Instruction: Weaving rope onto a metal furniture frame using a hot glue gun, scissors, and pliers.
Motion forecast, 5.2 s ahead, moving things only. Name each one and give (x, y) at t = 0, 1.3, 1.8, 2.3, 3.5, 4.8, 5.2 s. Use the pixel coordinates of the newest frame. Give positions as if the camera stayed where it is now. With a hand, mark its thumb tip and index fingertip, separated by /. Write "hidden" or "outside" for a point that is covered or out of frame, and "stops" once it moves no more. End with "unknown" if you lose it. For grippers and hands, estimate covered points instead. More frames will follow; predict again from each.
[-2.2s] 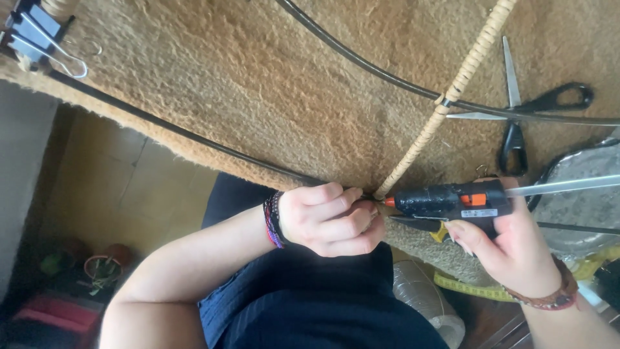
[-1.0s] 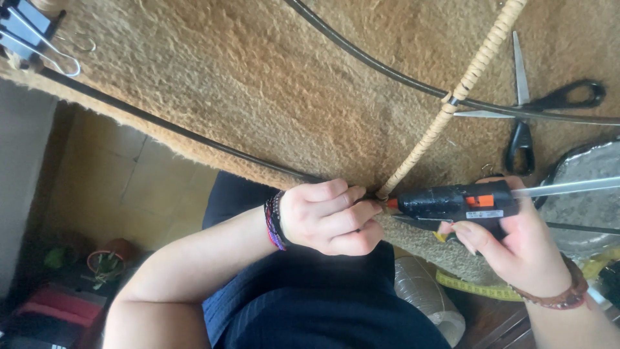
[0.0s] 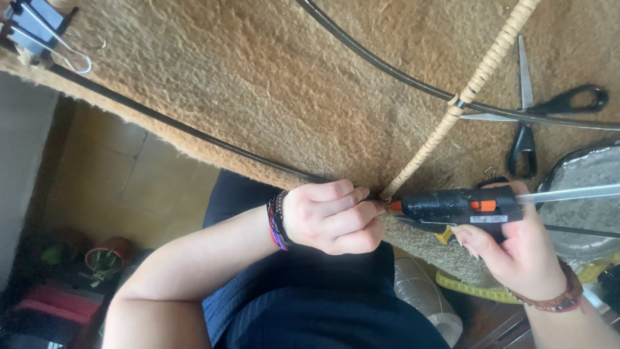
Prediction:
black and orange hot glue gun: (460, 207) (526, 267) (503, 278) (510, 317) (501, 337) (560, 263) (545, 227)
round metal frame with rope-wrapped spokes: (459, 104) (464, 120) (465, 127) (473, 122) stops
left hand: (374, 221)/(373, 225) (392, 220)/(373, 205) (387, 230)/(368, 216) outside outside (373, 220)/(369, 212) (383, 227)/(380, 226)
right hand: (462, 229)/(475, 202) (516, 281)/(503, 303) (486, 292)/(522, 282) (486, 322)/(546, 302) outside (525, 291)/(529, 257) (518, 262)/(512, 225)

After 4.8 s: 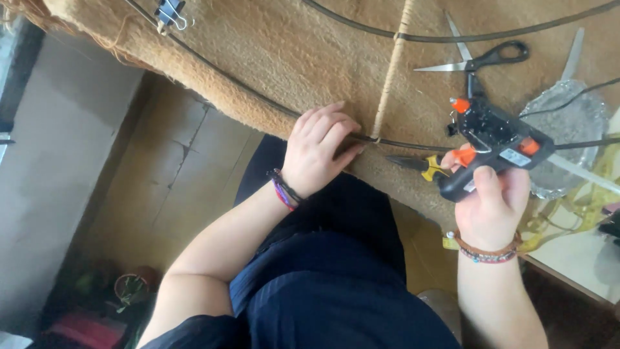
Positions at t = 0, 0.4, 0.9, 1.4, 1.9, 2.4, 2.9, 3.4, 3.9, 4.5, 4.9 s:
black and orange hot glue gun: (499, 138) (481, 114) (471, 112) (456, 105) (455, 110) (447, 114) (420, 122) (423, 115) stops
left hand: (361, 143)/(355, 129) (365, 132)/(363, 135) (368, 139)/(370, 140) (371, 134)/(376, 125) (365, 131)/(378, 128) (362, 129)/(369, 130) (367, 128)/(359, 134) (371, 140)/(364, 148) (331, 161)/(327, 159) (360, 171)/(332, 167) (373, 151)/(368, 112)
right hand: (480, 167)/(481, 146) (467, 142)/(463, 126) (457, 140)/(450, 128) (447, 131)/(443, 119) (450, 135)/(439, 124) (444, 136)/(432, 124) (379, 137)/(385, 126) (391, 127)/(394, 119) (385, 127)/(397, 120) (382, 128)/(403, 116) (384, 128)/(397, 115)

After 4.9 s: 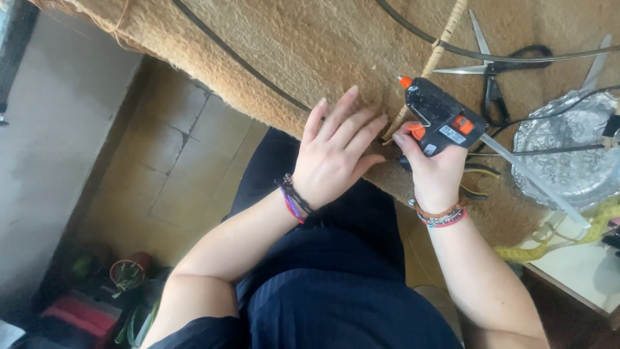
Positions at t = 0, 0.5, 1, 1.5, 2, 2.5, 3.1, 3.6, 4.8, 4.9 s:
black and orange hot glue gun: (441, 117) (428, 151) (448, 140) (484, 145) (459, 151) (454, 158) (453, 162) (456, 165) (516, 166) (548, 176)
round metal frame with rope-wrapped spokes: (441, 44) (441, 44) (437, 36) (436, 35) (432, 25) (430, 22) (429, 24) (429, 23) (435, 37) (437, 39)
left hand: (385, 155)/(384, 116) (385, 138)/(373, 134) (384, 136)/(378, 130) (381, 133)/(377, 127) (372, 120)/(374, 120) (364, 116)/(374, 119) (366, 117)/(374, 119) (364, 116)/(374, 121) (379, 134)/(375, 126) (382, 136)/(375, 127)
right hand: (396, 131)/(411, 119) (394, 152)/(431, 139) (405, 154)/(414, 151) (481, 163)/(481, 153) (468, 166)/(479, 143) (462, 174)/(468, 154) (463, 180)/(463, 179) (464, 183)/(468, 167) (514, 178)/(500, 205) (541, 187)/(521, 213)

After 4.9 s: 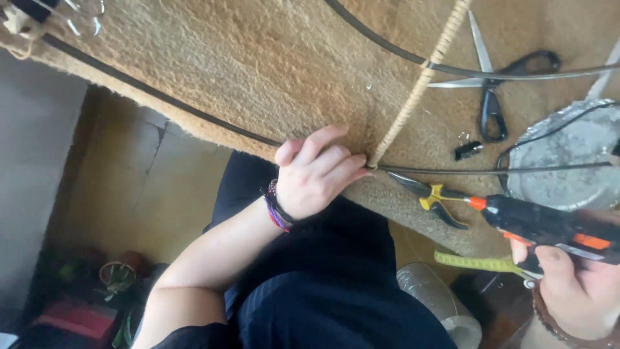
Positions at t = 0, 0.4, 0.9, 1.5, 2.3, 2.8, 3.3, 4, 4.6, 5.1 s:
black and orange hot glue gun: (552, 228) outside (584, 199) (583, 205) stops
left hand: (368, 167)/(360, 156) (377, 169)/(364, 166) (381, 169)/(368, 167) (368, 169)/(358, 162) (375, 171)/(372, 157) (383, 173)/(370, 160) (383, 180)/(369, 165) (391, 154)/(375, 142) (383, 152)/(370, 143) (382, 152)/(369, 145)
right hand: (544, 239)/(519, 256) (617, 305)/outside (585, 234)/(603, 208) (389, 210)/(378, 181) (387, 208)/(376, 175) (388, 207)/(378, 174) (394, 209)/(377, 173) (392, 216)/(378, 172) stops

